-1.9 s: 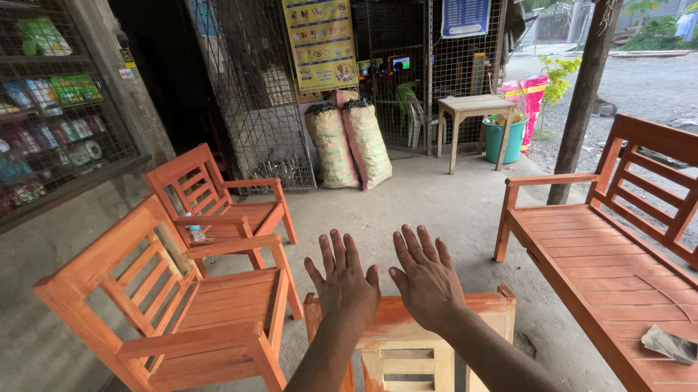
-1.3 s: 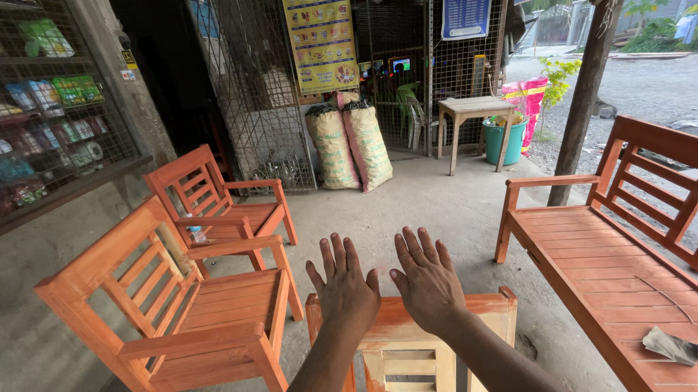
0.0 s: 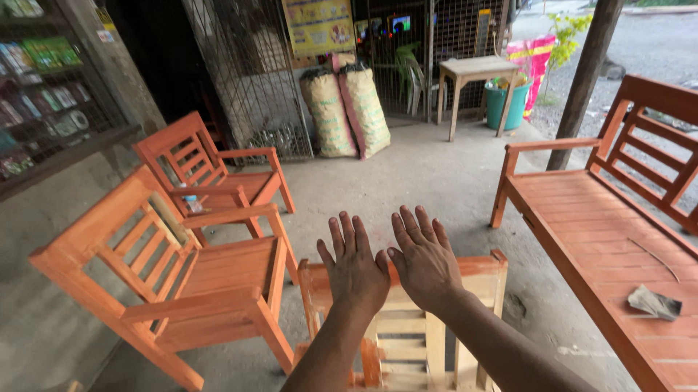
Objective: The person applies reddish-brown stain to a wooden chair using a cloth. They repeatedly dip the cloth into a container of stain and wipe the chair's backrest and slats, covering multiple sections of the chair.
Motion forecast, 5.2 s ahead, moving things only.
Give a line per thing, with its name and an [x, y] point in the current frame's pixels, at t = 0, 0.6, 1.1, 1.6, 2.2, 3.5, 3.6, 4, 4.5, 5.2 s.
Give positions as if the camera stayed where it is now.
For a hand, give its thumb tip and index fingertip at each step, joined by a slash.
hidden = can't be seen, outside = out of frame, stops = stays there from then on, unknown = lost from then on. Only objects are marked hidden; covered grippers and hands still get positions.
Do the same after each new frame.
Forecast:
left hand: [380, 253]/[353, 220] [409, 346]/[387, 298] [408, 391]/[407, 360] outside outside outside outside outside outside outside
right hand: [392, 250]/[398, 213] [413, 340]/[414, 300] outside/[431, 368] outside outside outside outside outside [461, 384]/[454, 389] outside

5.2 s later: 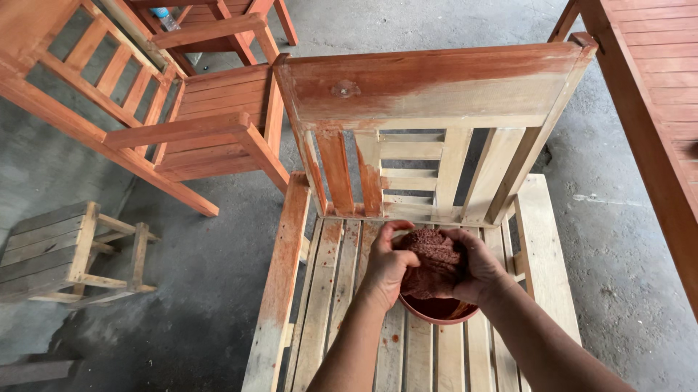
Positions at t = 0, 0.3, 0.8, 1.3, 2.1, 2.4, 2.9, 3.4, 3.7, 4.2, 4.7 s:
stain-soaked brown cloth: [432, 262] [431, 248] [445, 253] [443, 252] [445, 252] [446, 252] [436, 251] [435, 237] [434, 233] [436, 190] [410, 172]
left hand: [417, 259]/[412, 224] [451, 240]/[425, 228] [434, 231]/[432, 242] [425, 226]/[410, 229] [429, 232]/[433, 238] [430, 232]/[436, 237] [422, 221]/[407, 221] [412, 241]/[422, 209] [409, 260]/[392, 212] [390, 198]/[407, 185] [371, 177]/[365, 154]
right hand: [447, 227]/[426, 236] [447, 221]/[428, 232] [451, 229]/[433, 232] [451, 227]/[436, 226] [459, 224]/[448, 228] [459, 224]/[446, 229] [438, 229]/[439, 221] [446, 185]/[451, 184] [443, 164]/[438, 169] [460, 157]/[472, 162] [437, 147]/[433, 149]

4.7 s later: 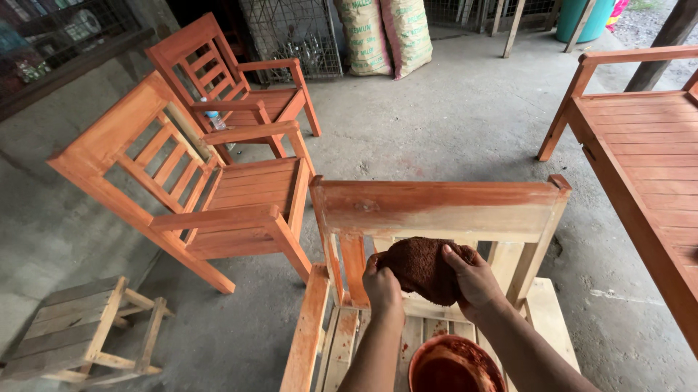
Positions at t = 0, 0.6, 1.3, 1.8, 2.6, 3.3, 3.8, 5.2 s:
stain-soaked brown cloth: [423, 268] [346, 211] [443, 213] [347, 196] [556, 199] [424, 212] [532, 203] [430, 219]
left hand: [387, 270]/[381, 247] [352, 207]/[324, 193] [452, 221]/[448, 188] [355, 205]/[336, 175] [578, 220]/[586, 200] [409, 234]/[420, 211] [545, 202]/[525, 178] [418, 239]/[433, 233]
right hand: [448, 246]/[444, 246] [404, 215]/[388, 208] [481, 221]/[461, 220] [488, 225]/[466, 227] [619, 233]/[589, 227] [558, 236]/[535, 235] [611, 233]/[584, 229] [549, 242]/[538, 237]

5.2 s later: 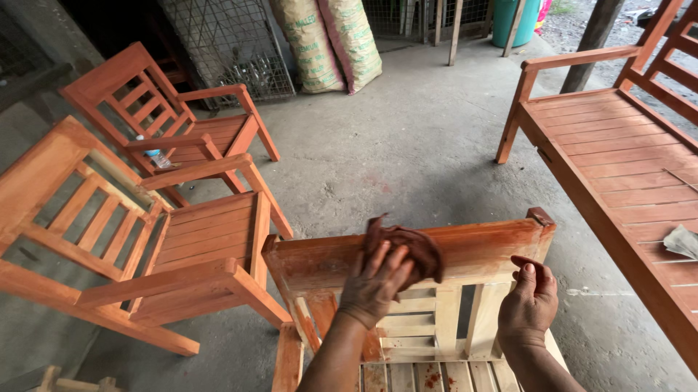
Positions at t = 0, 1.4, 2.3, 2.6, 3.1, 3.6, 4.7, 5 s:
stain-soaked brown cloth: [404, 252] [330, 268] [334, 256] [341, 275] [332, 261] [345, 263] [345, 278] [321, 279]
left hand: [394, 275]/[408, 267] [339, 281]/[312, 256] [342, 265]/[323, 255] [348, 298]/[344, 277] [347, 262]/[320, 257] [355, 279]/[336, 253] [347, 300]/[353, 275] [337, 291]/[317, 275]
right hand: [529, 265]/[517, 259] [499, 259]/[486, 255] [479, 263]/[462, 261] [467, 266]/[451, 264] [472, 261]/[457, 259] [461, 266]/[445, 264] [473, 269]/[460, 267] [481, 269]/[468, 265]

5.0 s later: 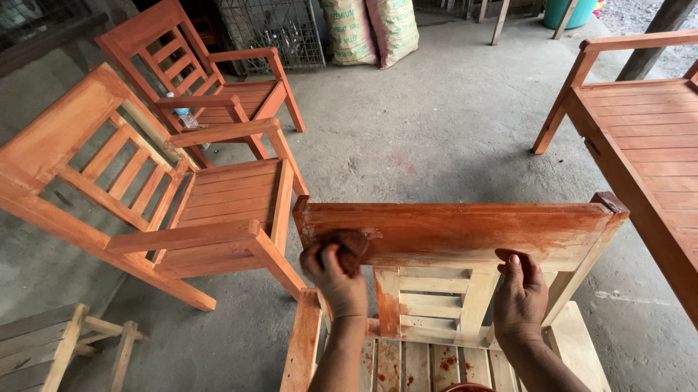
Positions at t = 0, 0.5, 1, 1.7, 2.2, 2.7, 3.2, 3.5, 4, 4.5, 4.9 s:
stain-soaked brown cloth: [342, 249] [464, 257] [330, 221] [376, 262] [375, 239] [370, 250] [307, 219] [372, 229] [331, 236] [364, 227] [491, 227]
left hand: [357, 263]/[340, 245] [455, 276]/[478, 261] [347, 229]/[313, 218] [385, 260]/[343, 241] [380, 233]/[354, 234] [385, 254]/[369, 244] [321, 222]/[286, 218] [393, 237]/[366, 218] [343, 241]/[314, 221] [381, 245]/[344, 222] [511, 253]/[482, 213]
right hand: [515, 255]/[500, 251] [531, 255]/[515, 253] [500, 254]/[484, 251] [489, 258]/[472, 257] [477, 251]/[461, 250] [479, 256]/[461, 255] [487, 258]/[469, 258] [496, 255]/[476, 254] [499, 264]/[482, 261] [564, 268]/[547, 261] [646, 276]/[622, 270]

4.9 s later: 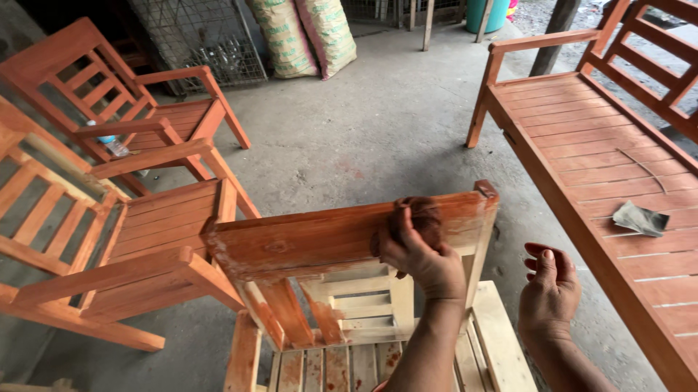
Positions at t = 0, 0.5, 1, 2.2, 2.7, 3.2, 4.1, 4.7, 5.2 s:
stain-soaked brown cloth: [414, 224] [450, 243] [327, 263] [382, 262] [268, 284] [350, 266] [467, 195] [419, 214] [284, 230]
left hand: [437, 246]/[403, 212] [483, 264]/[487, 257] [325, 287]/[346, 272] [397, 284]/[400, 281] [270, 303]/[270, 279] [362, 281]/[358, 256] [479, 198]/[478, 199] [403, 217]/[416, 202] [274, 249]/[278, 214]
right hand: [548, 251]/[530, 248] [552, 254]/[533, 250] [489, 252]/[470, 241] [499, 254]/[483, 245] [448, 252]/[436, 242] [476, 243]/[460, 235] [530, 239]/[513, 232] [493, 238]/[479, 230] [456, 241]/[442, 234]

